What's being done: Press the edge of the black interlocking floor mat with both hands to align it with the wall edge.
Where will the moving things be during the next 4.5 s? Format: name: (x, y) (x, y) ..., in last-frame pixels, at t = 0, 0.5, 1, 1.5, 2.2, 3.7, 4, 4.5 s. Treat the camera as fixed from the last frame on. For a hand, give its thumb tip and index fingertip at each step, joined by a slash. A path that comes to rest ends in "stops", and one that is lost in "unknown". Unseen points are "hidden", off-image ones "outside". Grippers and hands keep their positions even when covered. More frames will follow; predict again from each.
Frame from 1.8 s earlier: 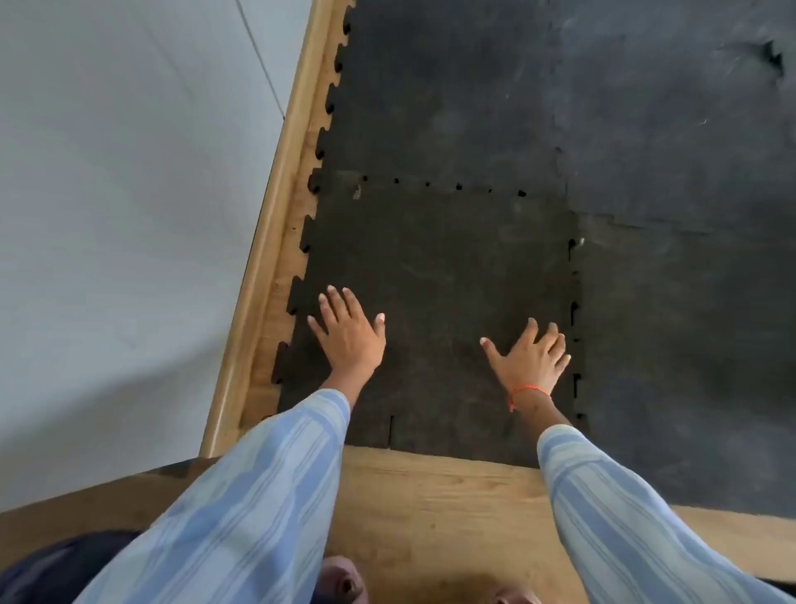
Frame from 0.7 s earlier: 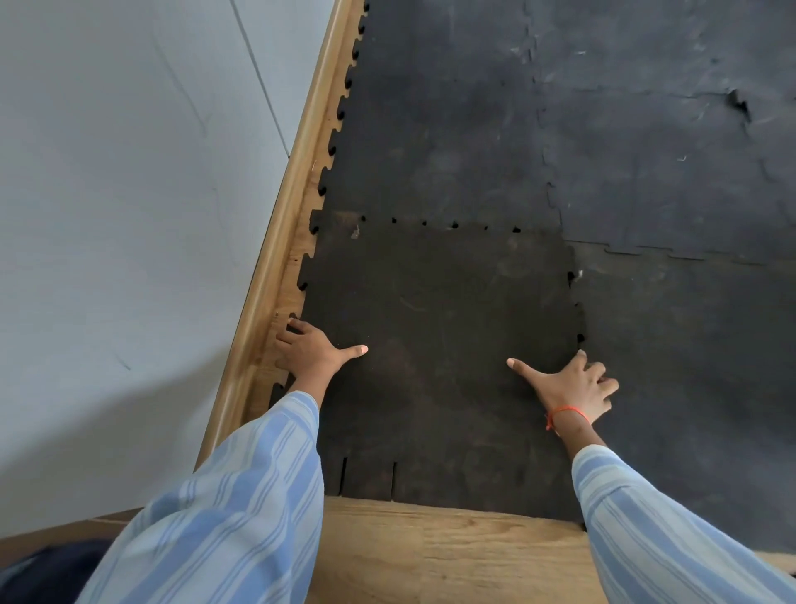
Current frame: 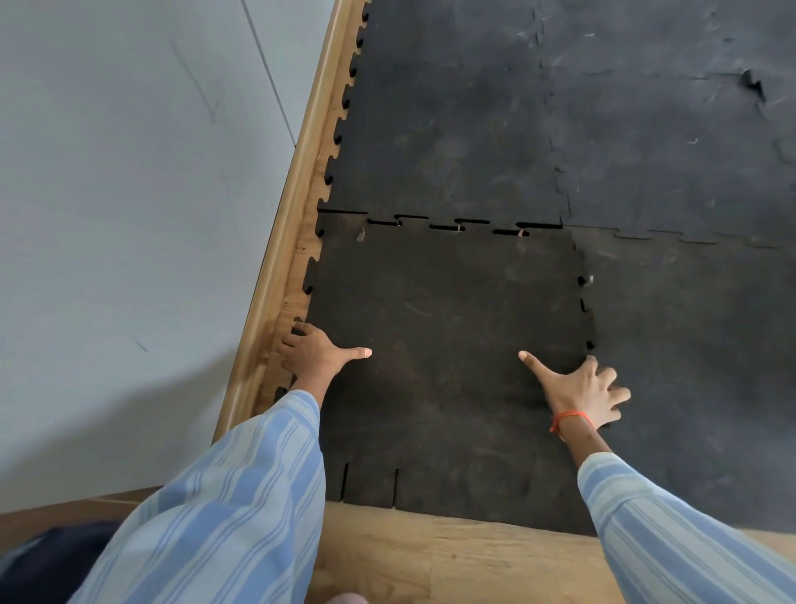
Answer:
black interlocking floor mat tile: (443, 361) (436, 366) (433, 361) (432, 362) (424, 362) (438, 361) (438, 356) (437, 354)
left hand: (370, 351)/(295, 323) (362, 350)/(290, 321) (365, 353)/(290, 321) (357, 355)/(287, 323) (349, 362)/(282, 330) (336, 329)/(281, 322) (331, 322)/(289, 329) (334, 320)/(291, 315)
right hand: (523, 351)/(582, 372) (523, 356)/(582, 370) (528, 338)/(579, 354) (444, 330)/(469, 317) (493, 349)/(564, 336) (545, 330)/(583, 352) (554, 322)/(588, 343) (550, 321)/(583, 342)

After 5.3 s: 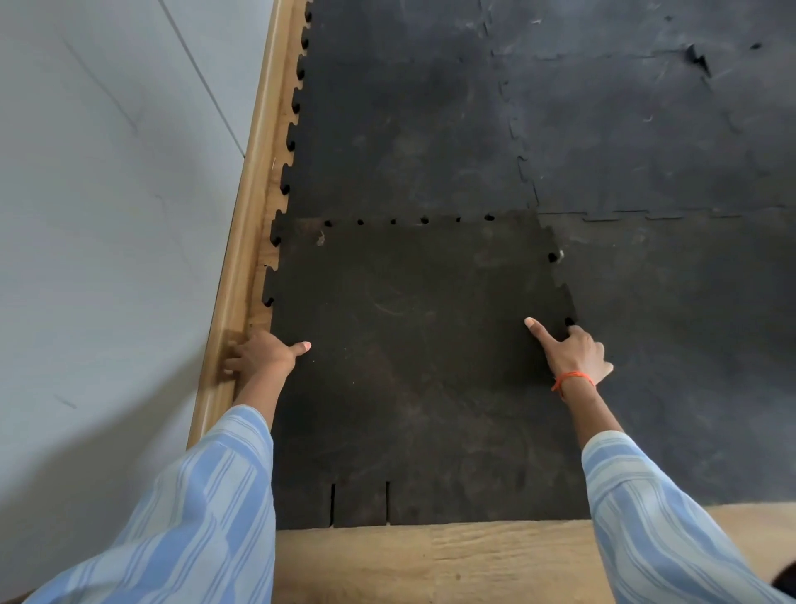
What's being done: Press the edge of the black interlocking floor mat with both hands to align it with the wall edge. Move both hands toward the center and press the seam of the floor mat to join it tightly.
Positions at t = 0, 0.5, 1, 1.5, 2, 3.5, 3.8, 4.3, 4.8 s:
black interlocking floor mat tile: (417, 359) (411, 361) (410, 355) (406, 351) (407, 349) (400, 349) (402, 356) (410, 354) (414, 358)
left hand: (307, 344)/(260, 346) (306, 347)/(263, 355) (303, 346)/(263, 347) (406, 357)/(366, 284) (405, 361)/(369, 284) (406, 359)/(397, 279) (405, 361)/(397, 281) (409, 358)/(401, 278) (393, 355)/(365, 274)
right hand: (531, 316)/(564, 333) (523, 317)/(561, 348) (536, 286)/(553, 296) (486, 354)/(542, 293) (497, 368)/(563, 304) (489, 264)/(541, 235) (491, 294)/(535, 245) (459, 256)/(496, 221) (405, 248)/(429, 222)

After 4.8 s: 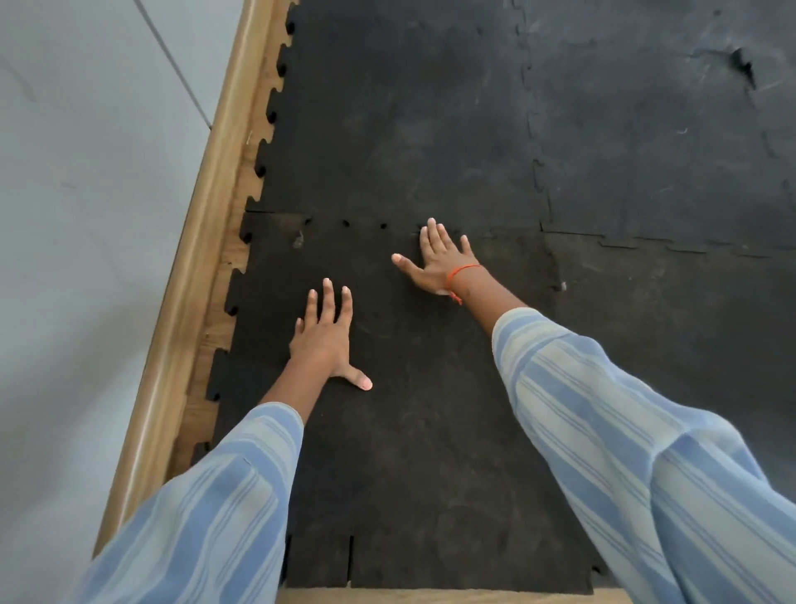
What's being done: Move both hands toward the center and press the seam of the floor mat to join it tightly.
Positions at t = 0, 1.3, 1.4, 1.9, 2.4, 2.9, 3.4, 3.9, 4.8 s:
black interlocking floor mat tile: (392, 389) (400, 388) (399, 387) (390, 386) (381, 382) (377, 379) (379, 377) (387, 386) (393, 383)
left hand: (368, 385)/(344, 285) (324, 290)/(286, 220) (322, 289)/(285, 216) (378, 351)/(352, 283) (470, 439)/(475, 337) (468, 436)/(474, 341) (468, 433)/(474, 346) (450, 557)/(455, 444) (379, 580)/(419, 457)
right hand: (393, 260)/(424, 229) (366, 292)/(357, 225) (369, 289)/(357, 223) (408, 349)/(453, 304) (489, 375)/(553, 347) (509, 421)/(567, 400) (524, 478)/(581, 466) (459, 547)/(492, 488) (432, 580)/(478, 489)

